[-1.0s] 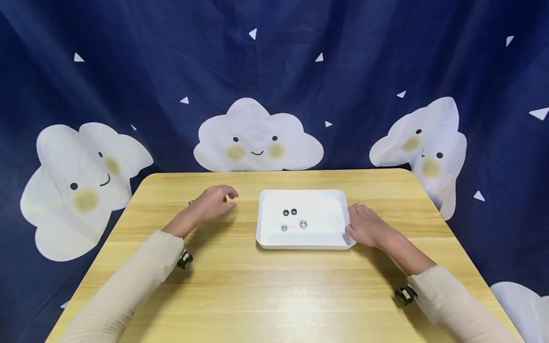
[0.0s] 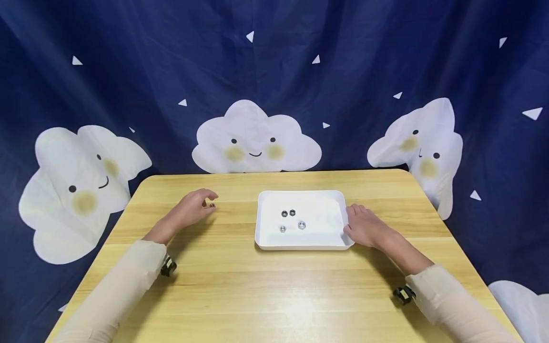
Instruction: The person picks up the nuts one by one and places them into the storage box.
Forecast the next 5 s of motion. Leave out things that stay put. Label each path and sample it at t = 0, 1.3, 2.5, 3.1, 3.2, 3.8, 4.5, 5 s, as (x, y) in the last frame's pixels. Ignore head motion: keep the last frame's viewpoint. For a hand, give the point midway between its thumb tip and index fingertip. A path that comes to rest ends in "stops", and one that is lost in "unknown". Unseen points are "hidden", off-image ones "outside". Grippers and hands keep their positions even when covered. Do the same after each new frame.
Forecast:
silver hex nut: (211, 205) (211, 205) (213, 207) (214, 205) (214, 204) (219, 201) (231, 193) (237, 193)
left hand: (214, 203) (212, 204) (212, 207) (212, 204) (212, 203) (217, 200) (230, 194) (237, 194)

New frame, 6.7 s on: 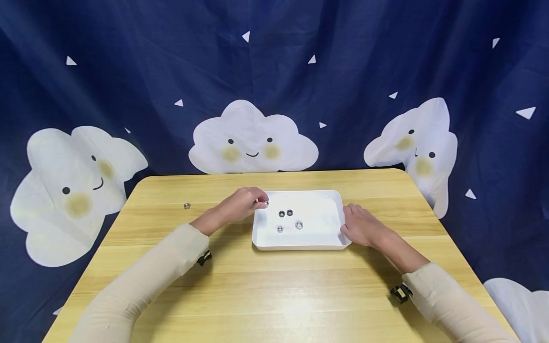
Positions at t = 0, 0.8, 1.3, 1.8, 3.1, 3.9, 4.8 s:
silver hex nut: (266, 203) (276, 218) (274, 224) stops
left hand: (265, 205) (275, 221) (273, 227) (273, 226) (268, 217) (258, 207) (236, 203)

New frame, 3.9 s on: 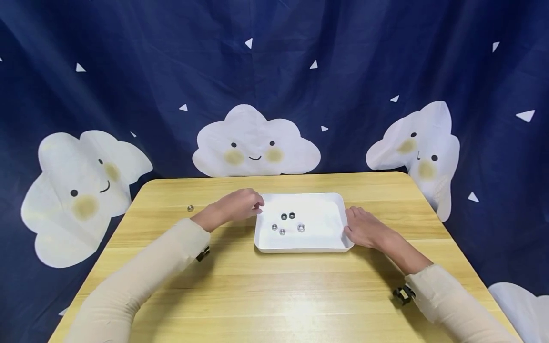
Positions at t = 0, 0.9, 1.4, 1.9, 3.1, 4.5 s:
left hand: (260, 209) (239, 205) (230, 204) (219, 204) (203, 204) (191, 207)

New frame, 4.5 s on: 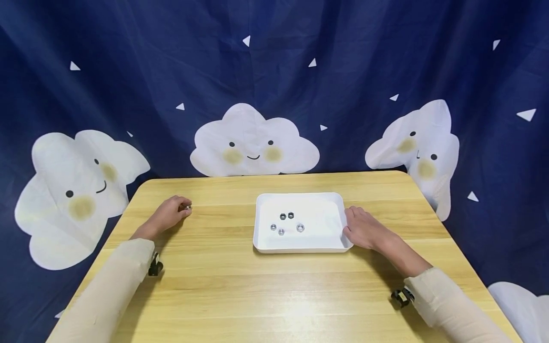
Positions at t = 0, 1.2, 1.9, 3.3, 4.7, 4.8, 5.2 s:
silver hex nut: (188, 208) (188, 209) (189, 205) (216, 199) (252, 200) (255, 201) (264, 206)
left hand: (188, 207) (186, 208) (187, 206) (215, 197) (251, 202) (254, 202) (263, 207)

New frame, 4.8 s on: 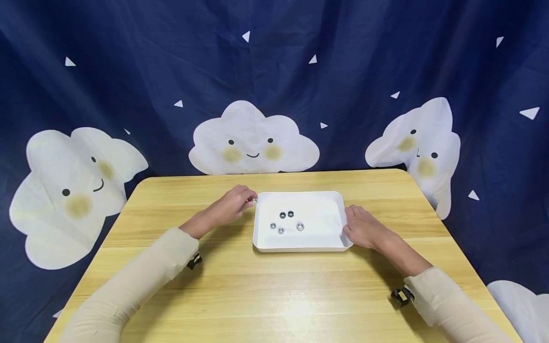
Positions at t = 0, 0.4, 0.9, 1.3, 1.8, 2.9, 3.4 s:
silver hex nut: (255, 200) (264, 205) (271, 210) (278, 216) (281, 219) (283, 222) hidden
left hand: (253, 201) (263, 205) (270, 212) (277, 219) (280, 220) (281, 225) unknown

